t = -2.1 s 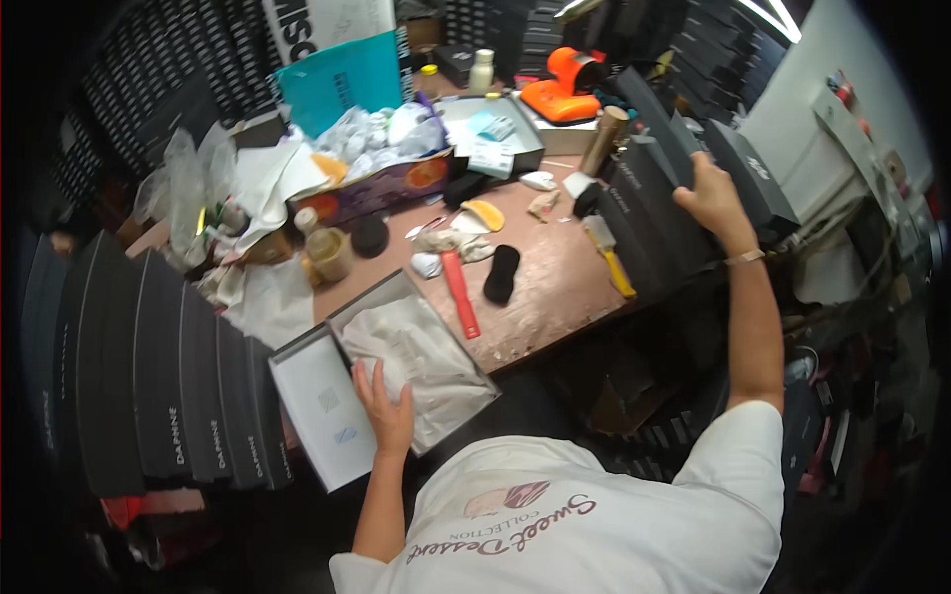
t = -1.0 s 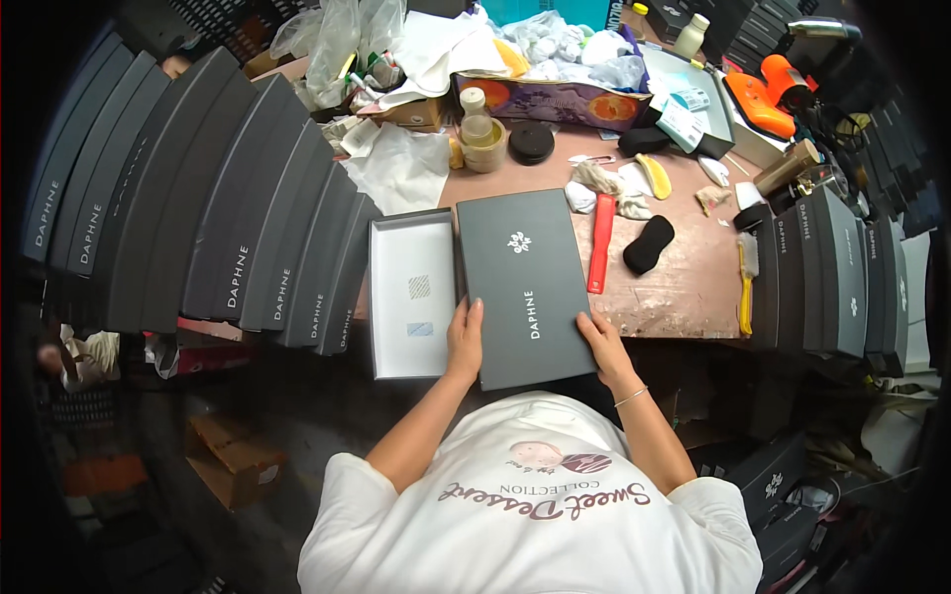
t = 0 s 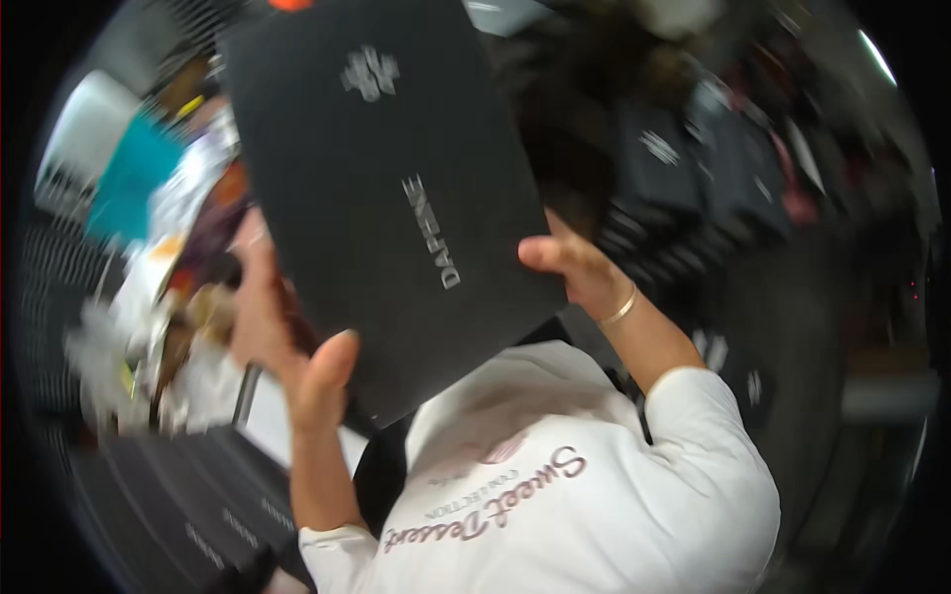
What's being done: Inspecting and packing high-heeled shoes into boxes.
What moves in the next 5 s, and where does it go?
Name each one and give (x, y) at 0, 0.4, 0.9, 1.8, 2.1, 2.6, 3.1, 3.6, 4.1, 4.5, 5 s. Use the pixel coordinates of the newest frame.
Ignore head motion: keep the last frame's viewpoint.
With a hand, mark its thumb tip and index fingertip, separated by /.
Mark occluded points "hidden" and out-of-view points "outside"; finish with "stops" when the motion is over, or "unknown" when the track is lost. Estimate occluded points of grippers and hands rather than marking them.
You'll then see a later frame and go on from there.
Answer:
grey shoe box base: (389, 215) (798, 333) (771, 403) (761, 448) (751, 465) (705, 483) (688, 501) hidden hidden hidden hidden
grey DAPHNE lid with flower logo: (386, 193) (833, 334) (792, 413) (781, 456) (771, 469) (726, 481) (700, 499) hidden hidden hidden hidden
plain grey DAPHNE lid: (275, 423) (275, 423) (275, 423) (275, 423) (275, 423) (275, 423) (275, 423) (275, 423) (275, 423) (300, 432) (294, 409)
grey shoe box base: hidden hidden hidden hidden hidden hidden hidden hidden outside outside (314, 328)
left hand: (345, 340)/(268, 229) (565, 320)/(574, 273) (511, 307)/(512, 281) (554, 310)/(545, 297) (553, 310)/(543, 298) (548, 309)/(539, 294) (546, 309)/(540, 294) (458, 348)/(447, 337) (377, 425)/(369, 428) (340, 451)/(328, 488) (326, 461)/(327, 463)
right hand: (551, 246)/(502, 196) (822, 394)/(812, 370) (779, 442)/(769, 431) (769, 478)/(761, 467) (761, 486)/(755, 482) (717, 502)/(709, 501) (669, 433)/(666, 434) (388, 273)/(361, 260) (214, 581)/outside (187, 549)/outside (399, 280)/(315, 269)

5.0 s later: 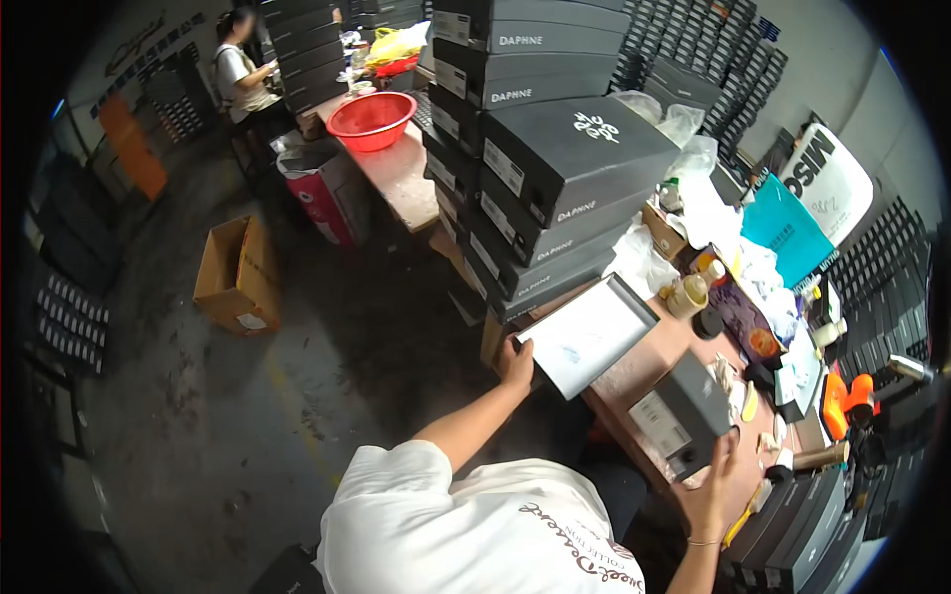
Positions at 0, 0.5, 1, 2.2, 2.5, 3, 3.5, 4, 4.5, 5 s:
plain grey DAPHNE lid: (585, 336) (583, 325) (583, 325) (598, 317) (616, 311) (695, 525) (644, 588) hidden hidden hidden
grey shoe box base: (679, 417) (649, 413) (672, 421) (675, 419) (675, 419) (675, 419) (675, 419) (675, 419) (675, 419) (659, 415)
plain grey DAPHNE lid: (698, 398) (663, 401) (686, 409) (644, 373) (654, 373) (603, 328) stops
left hand: (529, 339)/(521, 334) (587, 382)/(588, 370) (657, 394)/(647, 405) (574, 360)/(570, 355) (542, 313)/(567, 315) (626, 488)/(648, 483) (599, 511)/(602, 501) (599, 526)/(593, 518) (656, 448)/(677, 433) (641, 426)/(657, 418)
right hand: (677, 487)/(725, 443) (621, 477)/(669, 444) (704, 455)/(688, 452) (656, 414)/(681, 391) (674, 403)/(696, 375) (660, 583)/(680, 566) outside outside (652, 558)/(651, 556) (635, 459)/(645, 457)

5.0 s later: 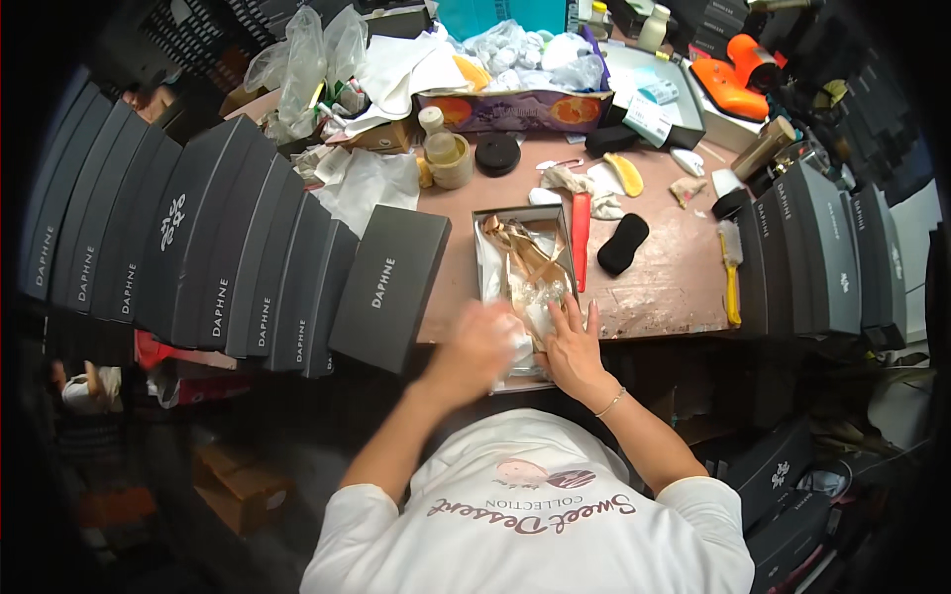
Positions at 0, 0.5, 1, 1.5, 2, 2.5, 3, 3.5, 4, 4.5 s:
gold high-heeled sandal with pearls: (517, 304) (499, 283) (455, 341) (467, 403) (460, 397) (470, 389) (469, 410) (470, 461) (470, 460) (464, 435)
off-white wiping cloth: (597, 193) (597, 193) (597, 193) (597, 193) (594, 200) (574, 193) (611, 135) (522, 405) (539, 420) (554, 327)
small stained rag: (563, 178) (563, 178) (563, 178) (563, 178) (564, 187) (510, 177) stops
left hand: (498, 348)/(505, 326) (464, 274)/(496, 268) (434, 291)/(481, 303) (484, 362)/(495, 346) (477, 371)/(482, 347) (491, 368)/(495, 343) (493, 377)/(495, 348) (505, 422)/(513, 398) (501, 426)/(508, 404) (486, 406)/(491, 380)
right hand: (544, 356)/(552, 346) (505, 365)/(512, 350) (531, 338)/(538, 308) (534, 331)/(518, 314) (584, 196)/(590, 191) (573, 190)/(578, 182) (610, 115)/(610, 113) (534, 420)/(517, 408) (540, 427)/(528, 417) (548, 286)/(538, 288)

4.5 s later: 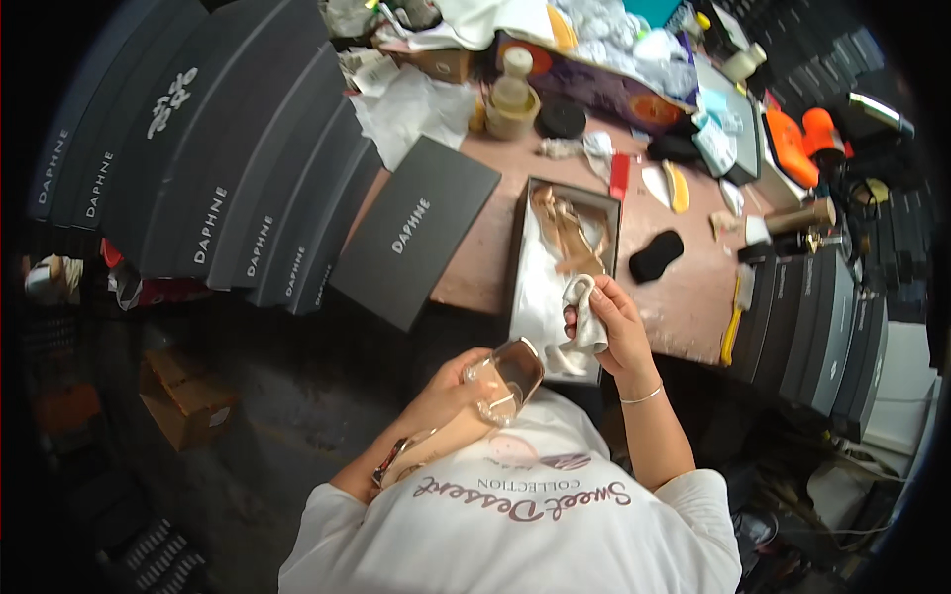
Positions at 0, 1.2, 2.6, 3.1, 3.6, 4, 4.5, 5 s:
gold high-heeled sandal with pearls: (464, 416) (441, 394) (482, 448) (445, 453) (429, 397) (498, 394) (515, 405) (507, 402)
off-white wiping cloth: (581, 324) (620, 131) (529, 379) (563, 362) (563, 346) (552, 382) (513, 351) (503, 373)
clear plastic bottle: (513, 85) (568, 91) (512, 86) stops
left hand: (493, 389)/(499, 360) (491, 370)/(502, 343) (501, 418)/(517, 377) (458, 450)/(459, 360) (411, 339)/(425, 289) (471, 360)/(523, 363) (487, 391)/(522, 401) (473, 393)/(511, 400)
right hand: (595, 284)/(582, 282) (629, 103)/(640, 103) (546, 420)/(530, 398) (566, 349)/(555, 332) (568, 324)/(556, 304) (547, 382)/(545, 360) (502, 386)/(505, 338) (503, 397)/(496, 363)

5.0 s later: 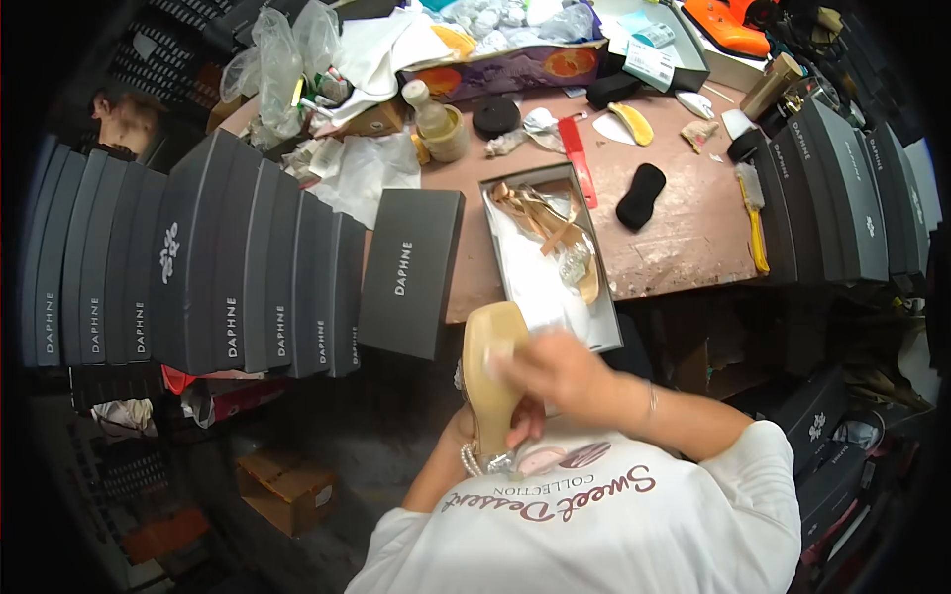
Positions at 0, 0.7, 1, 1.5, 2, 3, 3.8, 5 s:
gold high-heeled sandal with pearls: (492, 386) (479, 382) (424, 337) (368, 247) stops
gold high-heeled sandal with pearls: (554, 238) (554, 238) (554, 238) (547, 218) (550, 192) (529, 360) (521, 373) (522, 374)
off-white wiping cloth: (505, 364) (475, 382) (551, 300) (593, 299) (641, 287) (600, 350) (588, 346) (552, 340)
left hand: (494, 392)/(538, 388) (493, 395)/(537, 371) (436, 309)/(447, 288) (531, 237)/(555, 219) (525, 181)/(530, 163) (555, 378)/(559, 429) (544, 382)/(544, 438) (535, 383)/(540, 436)
right hand: (519, 386)/(494, 357) (502, 390)/(474, 369) (546, 279)/(529, 262) (602, 266)/(588, 252) (654, 261)/(645, 243) (549, 390)/(529, 362) (566, 386)/(545, 368) (566, 354)/(548, 334)

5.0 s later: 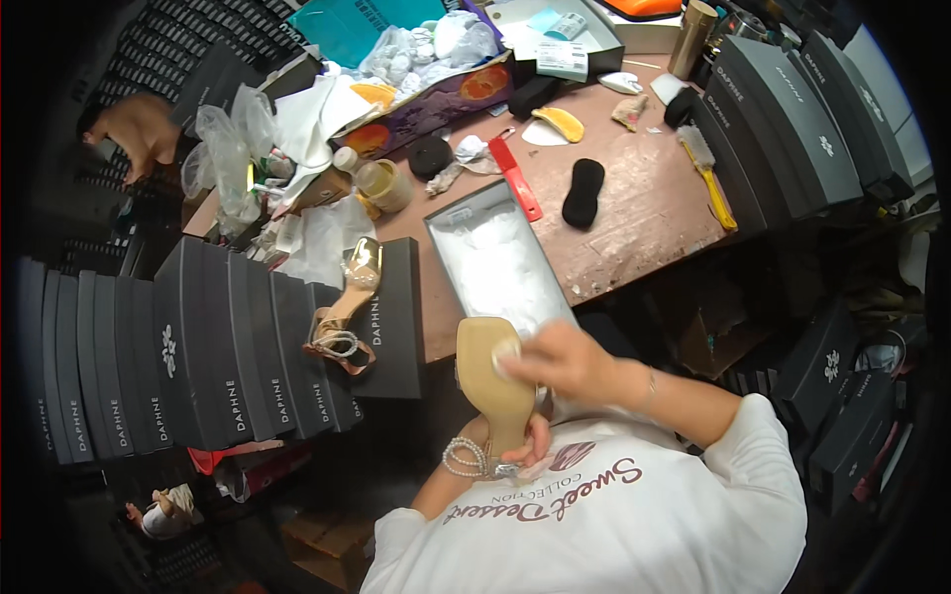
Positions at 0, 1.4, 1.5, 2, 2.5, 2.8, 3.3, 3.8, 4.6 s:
gold high-heeled sandal with pearls: (496, 398) (431, 334) (438, 335) (439, 301) (338, 416) (350, 492) (520, 418) (506, 283) (502, 286)
off-white wiping cloth: (513, 361) (582, 321) (590, 267) (614, 224) (607, 216) stops
left hand: (511, 403)/(531, 451) (427, 331)/(462, 317) (432, 327)/(460, 312) (422, 310)/(430, 289) (315, 425)/(331, 405) (323, 499)/(325, 475) (519, 433)/(514, 405) (510, 351)/(488, 311) (502, 365)/(505, 361)
right hand: (528, 371)/(500, 358) (572, 294)/(555, 288) (585, 241)/(569, 233) (611, 201)/(600, 186) (597, 292)/(587, 285) (593, 323)/(581, 313) (574, 465)/(537, 396) (519, 310)/(514, 282) (590, 311)/(584, 289)

